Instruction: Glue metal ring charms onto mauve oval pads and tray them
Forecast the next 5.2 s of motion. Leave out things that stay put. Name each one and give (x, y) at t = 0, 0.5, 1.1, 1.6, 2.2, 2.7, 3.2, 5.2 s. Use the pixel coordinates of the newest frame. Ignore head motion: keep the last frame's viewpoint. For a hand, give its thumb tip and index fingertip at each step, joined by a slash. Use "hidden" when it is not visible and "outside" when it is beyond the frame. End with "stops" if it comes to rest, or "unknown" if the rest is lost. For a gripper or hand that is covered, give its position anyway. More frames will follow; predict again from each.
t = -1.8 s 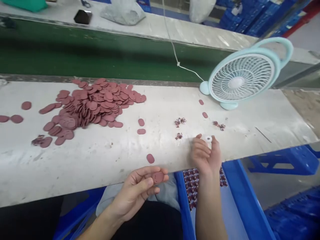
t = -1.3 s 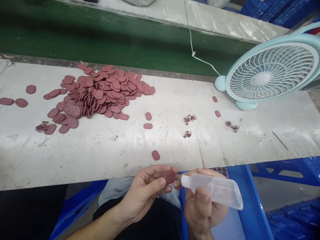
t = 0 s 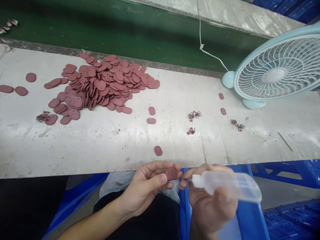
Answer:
translucent glue bottle: (226, 185) (226, 144) stops
mauve oval pad: (170, 174) (157, 166) (153, 165) (163, 172) (164, 173) (165, 171) (166, 170) (221, 203)
metal ring charm: (191, 131) (191, 131) (190, 140) (168, 173) (167, 173) (168, 171) (169, 169) (221, 203)
left hand: (168, 175)/(173, 165) (154, 167)/(159, 159) (152, 166)/(156, 157) (160, 175)/(161, 165) (159, 176)/(159, 178) (160, 174)/(162, 176) (161, 171)/(162, 173) unknown
right hand: (223, 182)/(215, 169) (230, 145)/(226, 141) (192, 142)/(189, 138) (169, 175)/(167, 167) (168, 170)/(168, 170) (169, 170)/(169, 168) (171, 168)/(170, 167) (215, 198)/(218, 197)

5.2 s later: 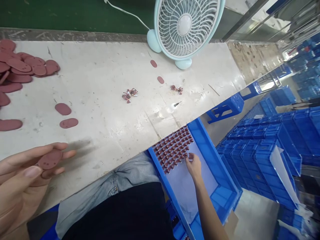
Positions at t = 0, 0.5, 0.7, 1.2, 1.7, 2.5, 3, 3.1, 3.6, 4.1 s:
translucent glue bottle: (164, 113) (164, 113) (164, 113) (164, 113) (164, 111) (103, 204) (85, 218) (77, 222) hidden (138, 115)
mauve oval pad: hidden hidden hidden (62, 165) (75, 187) (74, 193) (74, 193) (73, 194) (70, 196) (58, 189)
right hand: (186, 156)/(188, 154) (182, 159)/(184, 157) (182, 159)/(183, 157) (192, 147)/(190, 149) (170, 104)/(160, 104) (87, 204)/(109, 170) (79, 211)/(105, 172) (77, 216)/(102, 175) (79, 223)/(103, 177) (181, 102)/(170, 99)

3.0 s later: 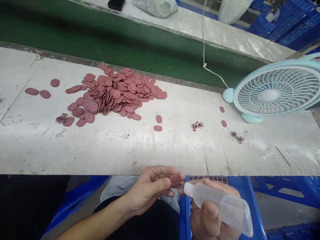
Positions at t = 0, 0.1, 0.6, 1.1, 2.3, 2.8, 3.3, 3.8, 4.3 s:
translucent glue bottle: (219, 205) (222, 204) (223, 208) (233, 156) stops
mauve oval pad: (174, 180) (174, 180) (173, 181) (163, 171) (165, 172) (170, 176) (173, 182) (175, 183) (175, 180)
metal ring charm: (201, 125) (201, 125) (201, 125) (201, 125) (195, 170) (184, 177) (189, 191) (179, 186) (178, 181)
left hand: (173, 181)/(178, 173) (172, 181)/(178, 174) (171, 181)/(177, 175) (160, 170)/(165, 164) (163, 171)/(169, 166) (166, 177)/(172, 170) (170, 185)/(174, 175) (173, 190)/(171, 187) (171, 183)/(170, 188)
right hand: (207, 198)/(210, 182) (214, 200)/(212, 183) (216, 205)/(214, 185) (250, 155)/(237, 146) (198, 174)/(201, 162) (189, 183)/(185, 177) (190, 193)/(192, 187) (180, 190)/(180, 182) (178, 183)/(176, 178)

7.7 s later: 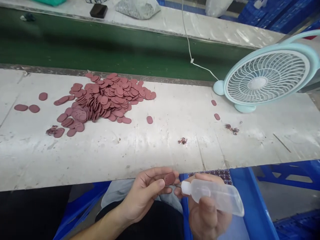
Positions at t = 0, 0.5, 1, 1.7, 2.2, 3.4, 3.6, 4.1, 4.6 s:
translucent glue bottle: (213, 195) hidden hidden (218, 147) stops
mauve oval pad: (169, 179) (165, 179) (163, 179) (158, 180) (149, 173) (153, 179) (154, 178) (155, 178) (157, 177)
metal ring charm: (182, 141) (182, 141) (182, 141) (182, 141) (183, 141) (166, 176) (166, 175) stops
left hand: (165, 179)/(172, 170) (164, 181)/(170, 171) (163, 180)/(169, 171) (159, 179)/(166, 170) (150, 171)/(156, 164) (156, 181)/(156, 184) (156, 179)/(157, 183) (157, 179)/(159, 183) (159, 177)/(160, 181)

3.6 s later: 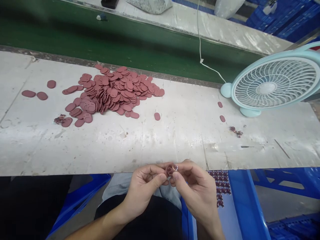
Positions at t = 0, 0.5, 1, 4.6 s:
left hand: (166, 174)/(167, 177) (167, 174)/(169, 178) (169, 172)/(169, 176) (112, 153)/(119, 143)

